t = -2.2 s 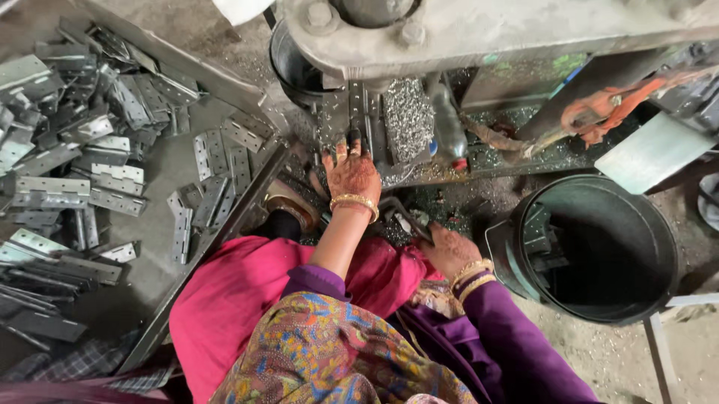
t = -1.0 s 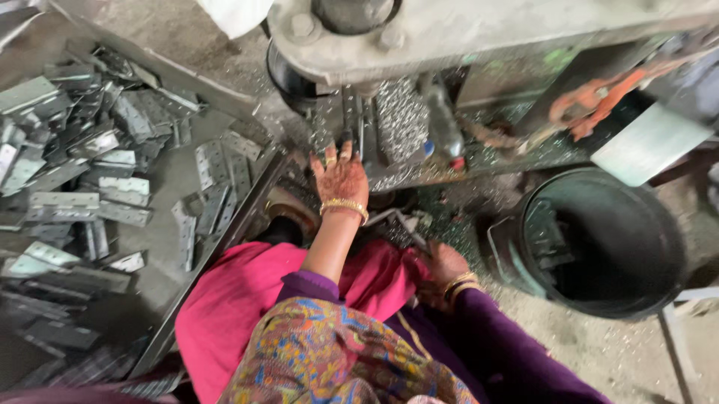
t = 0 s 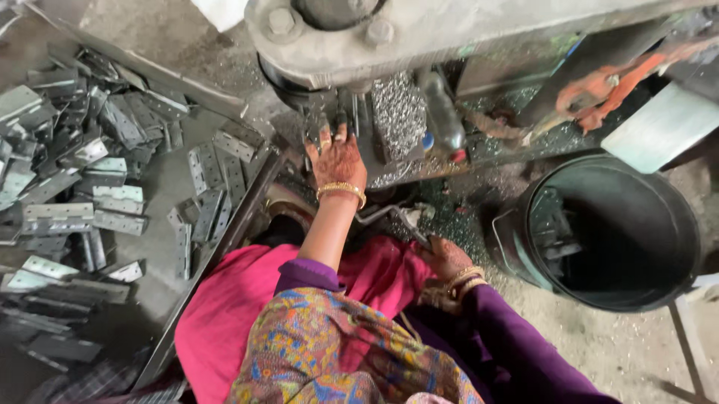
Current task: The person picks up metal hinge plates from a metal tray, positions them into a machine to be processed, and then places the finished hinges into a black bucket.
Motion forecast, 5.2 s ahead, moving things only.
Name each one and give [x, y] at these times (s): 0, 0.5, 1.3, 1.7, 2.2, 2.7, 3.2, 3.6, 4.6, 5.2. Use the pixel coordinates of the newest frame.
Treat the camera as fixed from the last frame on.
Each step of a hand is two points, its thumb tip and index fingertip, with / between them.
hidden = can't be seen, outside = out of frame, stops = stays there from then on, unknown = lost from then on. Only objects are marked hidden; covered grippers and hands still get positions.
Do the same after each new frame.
bent metal machine lever: [404, 221] [400, 228] [398, 208] [393, 201] [393, 196] [402, 213] [401, 213] [400, 218] [405, 221] [384, 210]
steel hinge: [345, 110] [346, 111] [355, 133] [365, 131] [353, 141] [350, 124] [348, 116] [345, 116] hidden hidden
left hand: [353, 154]/[349, 142] [351, 138]/[349, 121] [370, 173]/[352, 154] [354, 144]/[349, 127] [354, 174]/[351, 167] [354, 157]/[352, 151] [352, 150]/[351, 147] [354, 152]/[352, 141] [215, 211]/[197, 204] [266, 178]/[250, 156]
right hand: [412, 251]/[425, 249] [406, 251]/[425, 249] [404, 224]/[417, 207] [394, 198]/[409, 186] [403, 209]/[417, 191] [418, 243]/[429, 241] [414, 242]/[427, 244] [416, 248]/[428, 244] [422, 257]/[436, 238] [401, 234]/[415, 209]

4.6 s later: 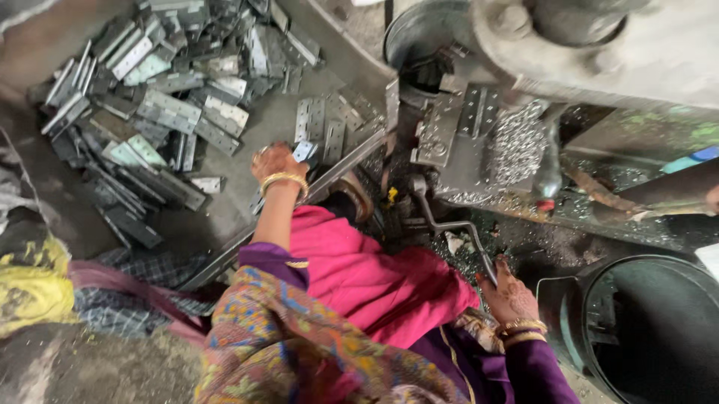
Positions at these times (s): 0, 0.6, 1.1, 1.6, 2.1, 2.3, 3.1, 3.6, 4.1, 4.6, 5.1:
bent metal machine lever: [471, 233] [465, 215] [469, 202] [477, 208] [510, 226] [510, 226] [478, 223] [473, 228] [467, 239] [476, 234] [477, 229]
steel hinge: [334, 141] [334, 141] [319, 124] [314, 123] [519, 181] [516, 199] [463, 121] [462, 114] [461, 118] [465, 118] [468, 113]
left hand: [298, 162]/[284, 150] [358, 148]/[352, 122] [326, 136]/[322, 137] [308, 128]/[306, 123] [501, 201]/[494, 174] [496, 198]/[496, 178] [459, 158]/[453, 153] [455, 161]/[451, 153] [455, 154]/[455, 141] [455, 148]/[456, 135] [456, 147]/[454, 136]
right hand: [476, 274]/[494, 261] [474, 244]/[494, 225] [486, 213]/[509, 200] [486, 214]/[503, 203] [509, 221]/[534, 181] [525, 217]/[533, 188] [482, 255]/[496, 246] [478, 259]/[489, 264] [474, 266]/[486, 268] [478, 259]/[490, 256] [473, 263]/[486, 265]

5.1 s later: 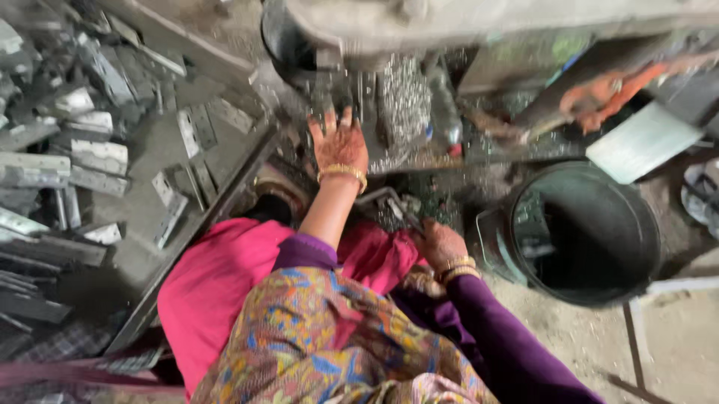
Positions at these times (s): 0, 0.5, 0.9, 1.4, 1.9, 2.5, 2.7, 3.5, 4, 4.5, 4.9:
bent metal machine lever: [400, 206] [400, 206] [399, 213] [398, 216] [401, 207] [400, 190] [404, 191] [399, 210] [400, 212] [398, 212] [400, 203]
steel hinge: [353, 99] [354, 95] [351, 101] [351, 99] [356, 81] [365, 102] [363, 129] [352, 124] [354, 122] [353, 126] [353, 128]
left hand: [354, 134]/[351, 124] [350, 139]/[350, 125] [354, 141]/[351, 131] [356, 134]/[354, 122] [360, 126]/[358, 110] [374, 138]/[373, 129] [366, 150]/[363, 154] [355, 153]/[354, 139] [360, 157]/[355, 144] [363, 161]/[358, 150] [363, 161]/[359, 154]
right hand: [406, 240]/[420, 238] [406, 240]/[420, 236] [406, 238]/[418, 234] [404, 238]/[417, 235] [409, 242]/[423, 239] [407, 187]/[419, 180] [411, 189]/[425, 180] [410, 236]/[422, 231] [408, 244]/[420, 240] [413, 237]/[422, 235] [412, 233]/[423, 232]

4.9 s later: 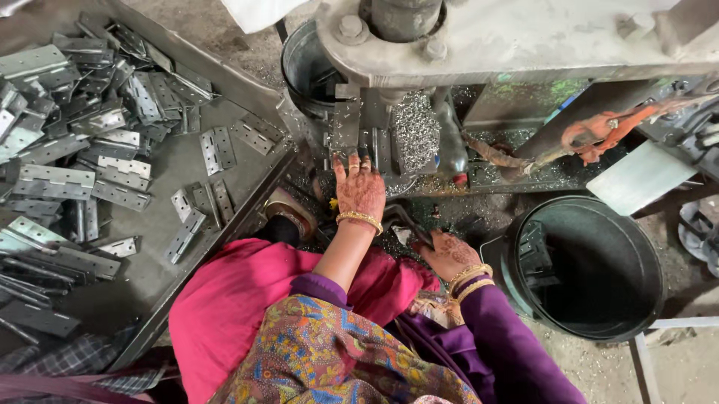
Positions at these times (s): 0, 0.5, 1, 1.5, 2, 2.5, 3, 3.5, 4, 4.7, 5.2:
bent metal machine lever: [409, 221] [411, 224] [409, 222] [409, 224] [408, 225] [407, 234] [406, 225] [403, 230] [403, 227] [406, 241] [397, 223]
steel hinge: [367, 148] [371, 148] [367, 148] [369, 146] [366, 140] [363, 135] [362, 126] [361, 135] [357, 131] [350, 123] hidden
left hand: [375, 179]/[371, 172] [374, 181]/[370, 170] [374, 179]/[371, 179] [375, 175]/[372, 174] [373, 174]/[369, 171] [373, 164]/[368, 160] [369, 165]/[368, 154] [367, 170]/[366, 158] [364, 165]/[362, 157] [369, 149]/[364, 138] [225, 199]/[196, 184]
right hand: [420, 250]/[431, 250] [422, 252]/[435, 253] [417, 248]/[433, 249] [417, 251]/[430, 251] [420, 255]/[428, 258] [415, 253]/[427, 255] [412, 254]/[426, 255] [410, 249]/[423, 254] [417, 261]/[427, 260] [409, 274]/[422, 271] [415, 214]/[426, 207]

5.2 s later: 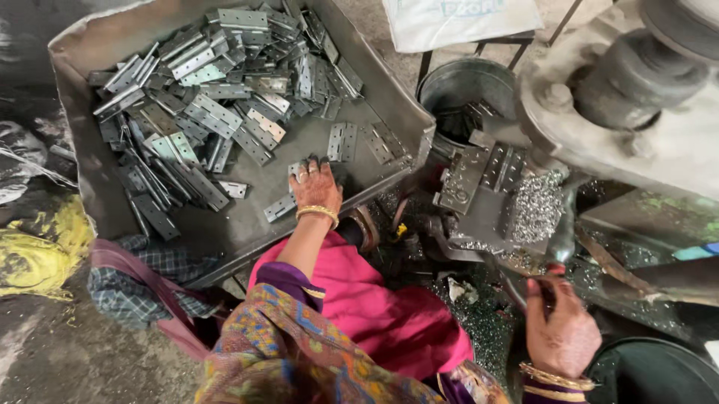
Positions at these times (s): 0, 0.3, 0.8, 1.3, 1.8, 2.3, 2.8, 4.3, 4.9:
bent metal machine lever: [506, 283] [506, 270] [523, 282] [520, 277] [517, 272] [514, 274] [511, 281] [494, 281] [495, 287]
steel hinge: [342, 141] [342, 137] [342, 134] [359, 180] [356, 179] [391, 166] [500, 196] [509, 170] [505, 168]
left hand: [344, 185]/[327, 161] [360, 160]/[345, 134] [367, 162]/[352, 132] [354, 158]/[340, 143] [350, 164]/[343, 149] [382, 175]/[386, 157] [492, 238]/[493, 219] [496, 207]/[494, 198] [496, 204]/[494, 193]
right hand: [532, 283]/[543, 282] [533, 277]/[547, 270] [555, 293]/[564, 283] [548, 287]/[560, 274] [542, 279]/[561, 265] [532, 275]/[554, 266] [510, 296]/[536, 278] [496, 320]/[503, 332] [497, 316]/[509, 321]

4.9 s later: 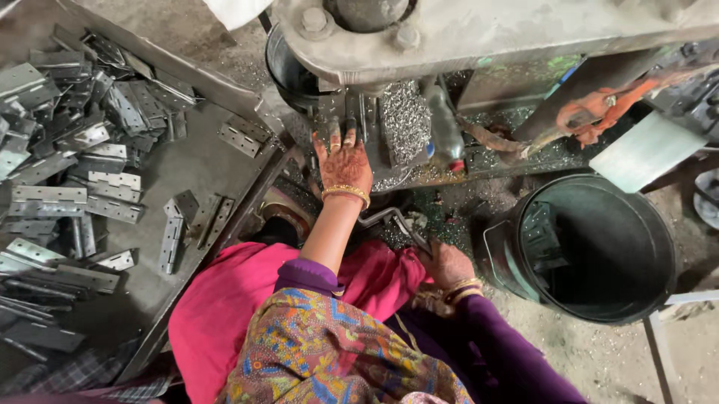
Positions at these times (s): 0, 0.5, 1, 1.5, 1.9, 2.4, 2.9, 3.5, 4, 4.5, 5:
steel hinge: [354, 116] [355, 113] [355, 121] [355, 113] [358, 115] [374, 178] [366, 129] [359, 135] [357, 129] stops
left hand: [360, 154]/[358, 143] [360, 158]/[359, 140] [361, 154]/[359, 137] [360, 146]/[359, 137] [364, 146]/[362, 136] [373, 196]/[366, 182] [370, 166]/[366, 157] [363, 166]/[358, 156] [360, 159]/[357, 152] stops
right hand: [415, 248]/[429, 246] [417, 253]/[425, 255] [417, 260]/[430, 259] [418, 253]/[431, 254] [416, 262]/[429, 263] [406, 246]/[425, 236] [413, 245]/[426, 235] [411, 250]/[425, 246] stops

